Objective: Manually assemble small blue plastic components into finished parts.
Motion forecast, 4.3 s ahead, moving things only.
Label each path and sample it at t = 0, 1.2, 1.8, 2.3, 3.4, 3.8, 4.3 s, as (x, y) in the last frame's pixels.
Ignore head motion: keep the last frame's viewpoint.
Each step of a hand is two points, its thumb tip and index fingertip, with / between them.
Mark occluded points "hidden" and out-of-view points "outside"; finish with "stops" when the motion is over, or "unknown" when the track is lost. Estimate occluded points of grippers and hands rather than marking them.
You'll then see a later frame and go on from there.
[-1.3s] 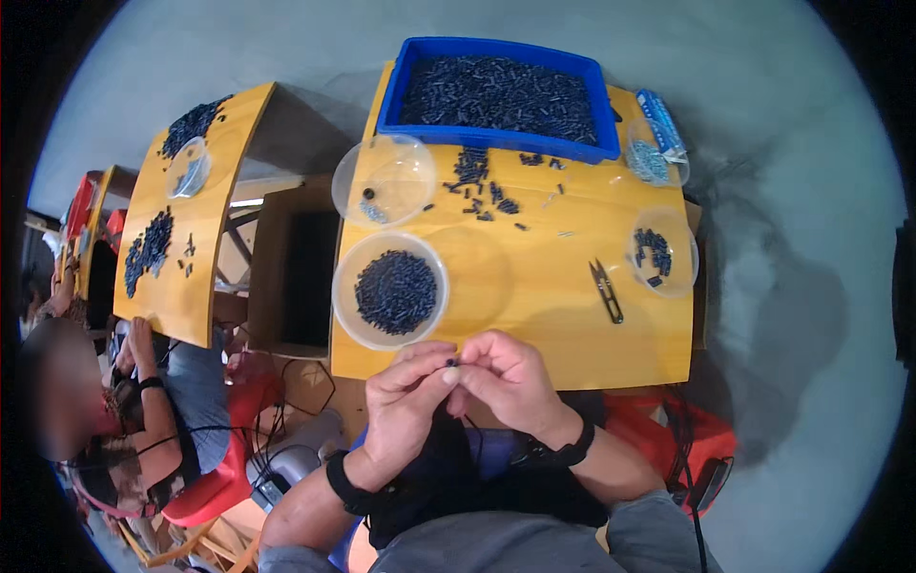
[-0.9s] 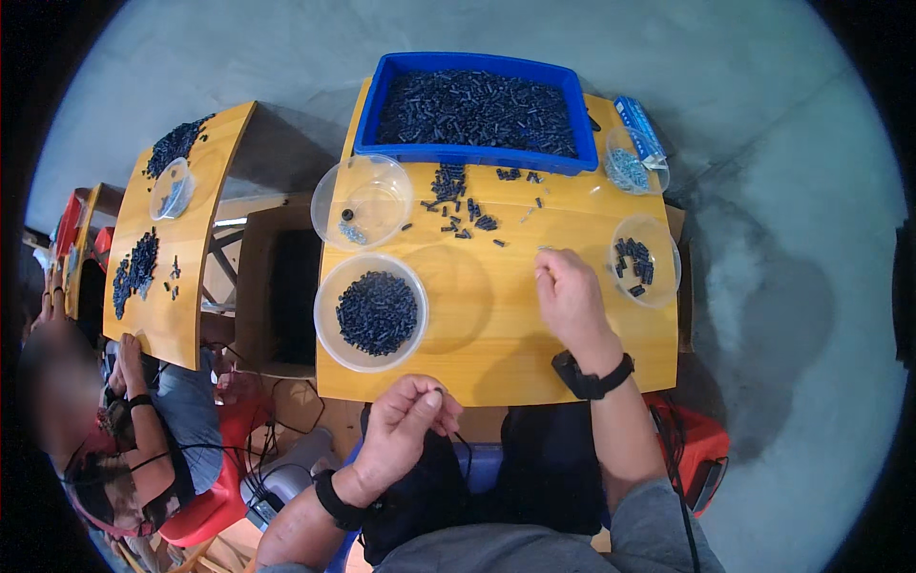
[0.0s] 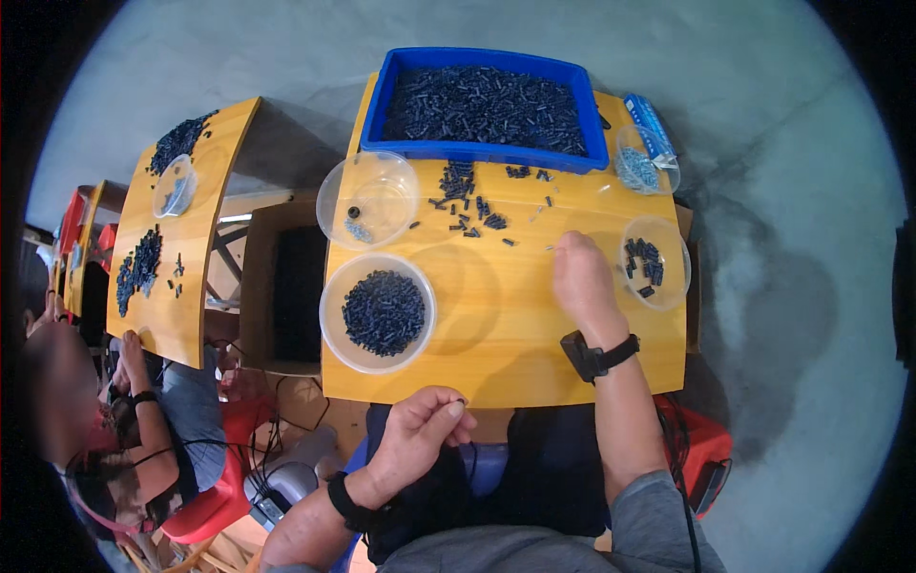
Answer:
dark blue plastic sleeve: (462, 403) (450, 386) (448, 388) (455, 389) (454, 395) (451, 389) (458, 394)
small dark blue plastic plug: (508, 242) (508, 242) (508, 242) (508, 242) (510, 241) (496, 268) (469, 385)
left hand: (455, 408)/(464, 407) (444, 395)/(454, 388) stops
right hand: (563, 255)/(565, 252) (462, 380)/(457, 379) (456, 382)/(456, 383) (467, 384)/(466, 378) (515, 247)/(518, 235) (503, 273)/(504, 277) (486, 381)/(478, 376)

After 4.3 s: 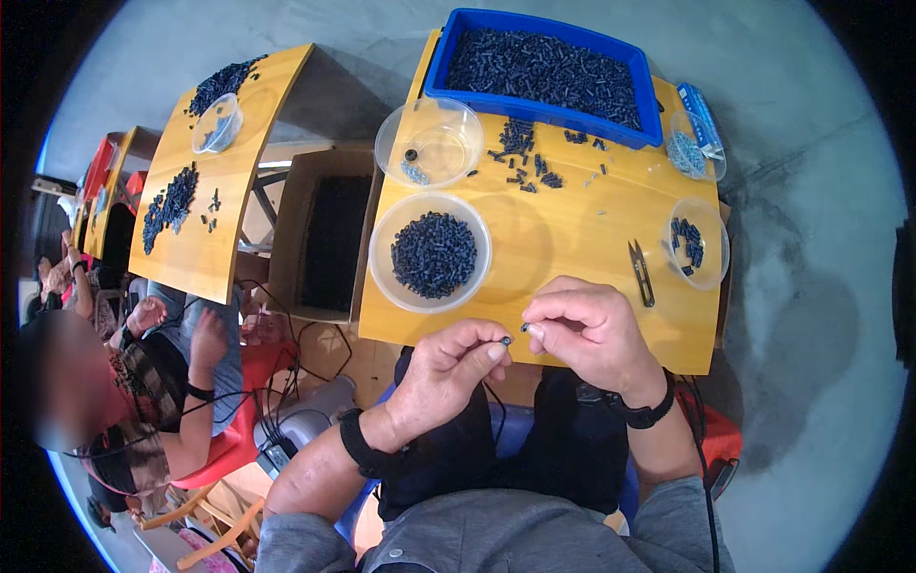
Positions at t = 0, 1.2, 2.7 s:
small dark blue plastic plug: (525, 328) (504, 337) (505, 333)
right hand: (540, 328)/(533, 321) (515, 341)/(513, 336) (534, 316)/(524, 360)

